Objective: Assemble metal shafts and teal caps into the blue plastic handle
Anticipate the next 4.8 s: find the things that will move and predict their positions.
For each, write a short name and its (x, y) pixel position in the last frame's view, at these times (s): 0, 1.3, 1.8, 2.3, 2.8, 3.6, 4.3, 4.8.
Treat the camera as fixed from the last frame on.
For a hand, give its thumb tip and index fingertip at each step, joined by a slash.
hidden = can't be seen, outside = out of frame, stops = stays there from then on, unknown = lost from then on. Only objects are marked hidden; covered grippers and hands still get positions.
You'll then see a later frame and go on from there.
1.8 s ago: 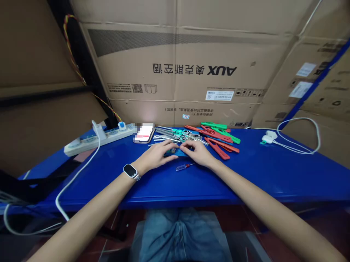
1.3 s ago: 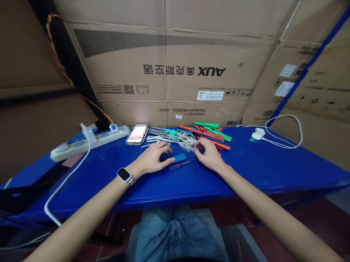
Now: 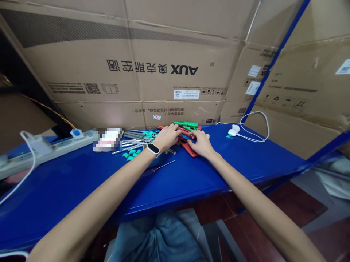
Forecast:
blue plastic handle base half: (185, 136) (124, 144) (140, 168) (135, 171) stops
left hand: (177, 136)/(178, 136) (120, 155)/(117, 157) (133, 176)/(130, 175) (127, 145)/(131, 145) (141, 145)/(141, 145) (141, 146)/(142, 146) (140, 136)/(141, 137) (135, 141)/(138, 140)
right hand: (189, 141)/(188, 137) (157, 151)/(159, 152) (156, 150)/(152, 147) (156, 145)/(153, 145) (160, 150)/(162, 149) (161, 145)/(162, 144) (158, 138)/(159, 137) (155, 139)/(163, 141)

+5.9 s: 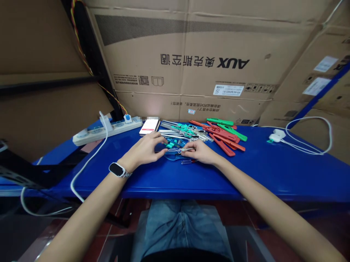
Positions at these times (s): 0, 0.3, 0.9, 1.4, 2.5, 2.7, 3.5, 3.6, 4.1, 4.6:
blue plastic handle base half: (175, 154) (175, 154) (175, 154) (175, 154) (175, 154) (175, 154) (184, 157) (184, 158) (183, 157) (178, 157)
metal shaft with wired mechanism: (171, 150) (177, 153) (178, 151) (178, 153) (180, 149) (181, 149) (182, 155) (182, 155) (180, 154) (177, 153)
left hand: (168, 149)/(167, 146) (177, 156)/(175, 156) (177, 158)/(177, 157) (177, 157)/(176, 157) (180, 152)/(180, 150) (180, 152)/(180, 150) (181, 157)/(182, 154) (180, 155)/(181, 155) (176, 152)/(178, 154) (176, 153)/(178, 155)
right hand: (180, 154)/(182, 156) (181, 156)/(181, 157) (183, 152)/(185, 156) (183, 155)/(186, 157) (184, 152)/(188, 153) (187, 149)/(188, 153) (192, 157)/(189, 155) (192, 156)/(189, 156) (192, 156)/(189, 157) (182, 153)/(180, 153)

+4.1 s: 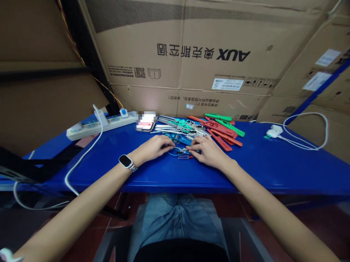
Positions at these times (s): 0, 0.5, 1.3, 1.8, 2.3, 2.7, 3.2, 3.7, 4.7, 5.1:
metal shaft with wired mechanism: (177, 149) (174, 148) (175, 149) (175, 150) (173, 150) (168, 151) (167, 151) (170, 151) (161, 149) (159, 148)
left hand: (173, 147)/(175, 149) (173, 148)/(175, 150) (172, 149)/(172, 151) (172, 151)/(173, 152) (167, 152)/(170, 154) (165, 152)/(170, 150) (165, 151)/(170, 153) (164, 152)/(171, 152) (166, 150)/(166, 153) (164, 150)/(167, 148)
right hand: (189, 151)/(186, 152) (179, 148)/(177, 148) (182, 150)/(181, 152) (185, 150)/(182, 151) (184, 151)/(182, 151) (186, 150)/(183, 152) (187, 150)/(184, 151) (187, 150)/(184, 151) (184, 137)/(183, 139) (183, 137)/(183, 138)

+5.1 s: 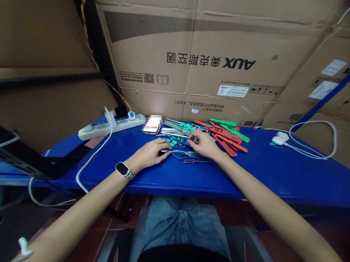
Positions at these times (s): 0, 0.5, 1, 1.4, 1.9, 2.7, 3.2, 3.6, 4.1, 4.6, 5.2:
left hand: (170, 152)/(173, 151) (178, 132)/(178, 135) (181, 138)/(181, 141) (181, 136)/(180, 139) (182, 134)/(184, 133) (179, 149)/(179, 151) (177, 150)/(179, 153) (176, 149)/(177, 152) (177, 151)/(179, 153) (180, 152)/(179, 151) (179, 156)/(179, 158)
right hand: (189, 141)/(189, 142) (187, 144)/(187, 140) (189, 131)/(188, 126) (192, 130)/(189, 128) (194, 127)/(192, 129) (188, 151)/(187, 149) (188, 151)/(188, 153) (188, 152)/(188, 153) (189, 152)/(189, 154) (183, 153)/(184, 149) (184, 153)/(185, 154)

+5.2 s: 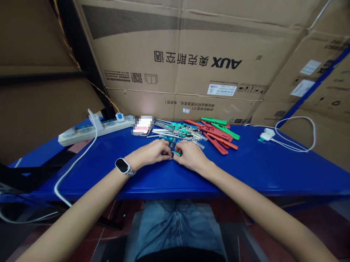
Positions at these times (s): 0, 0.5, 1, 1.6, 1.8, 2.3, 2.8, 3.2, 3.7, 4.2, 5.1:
left hand: (171, 157)/(171, 159) (171, 158)/(170, 160) (171, 157)/(171, 159) (172, 157)/(170, 159) (173, 156)/(175, 152) (170, 154)/(173, 153) (171, 153)/(175, 154) (170, 155)/(170, 156) (168, 155)/(167, 157) (166, 154)/(170, 154) (163, 134)/(165, 134)
right hand: (176, 154)/(177, 154) (177, 154)/(176, 154) (178, 153)/(176, 153) (177, 153)/(177, 155) (177, 153)/(178, 157) (178, 154)/(177, 152) (178, 154)/(177, 152) (178, 154)/(178, 154) (176, 154)/(179, 155) (175, 141)/(177, 139) (179, 139)/(177, 135)

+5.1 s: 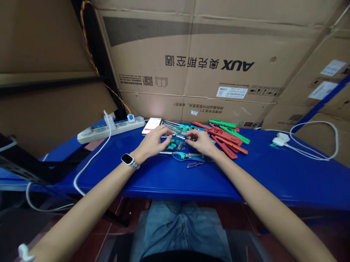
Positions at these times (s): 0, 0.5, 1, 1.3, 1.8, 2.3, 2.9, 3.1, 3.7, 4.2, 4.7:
metal shaft with wired mechanism: (165, 153) (165, 153) (165, 153) (165, 153) (165, 153) (165, 153) (166, 153) (167, 154) (168, 154) (144, 155) (147, 154)
left hand: (172, 136)/(173, 136) (179, 141)/(179, 144) (176, 147)/(177, 145) (177, 144)/(176, 143) (174, 134)/(170, 141) (175, 140)/(171, 147) (179, 160)/(177, 153) (179, 160)/(177, 153) (172, 157)/(175, 154) (187, 163)/(182, 152) (187, 160)/(182, 154)
right hand: (186, 140)/(184, 137) (189, 146)/(182, 143) (187, 154)/(184, 147) (186, 155)/(183, 146) (187, 158)/(185, 152) (186, 159)/(184, 153) (188, 158)/(185, 153) (188, 158)/(185, 153) (190, 158)/(186, 153) (189, 158)/(187, 154) (196, 158)/(194, 154)

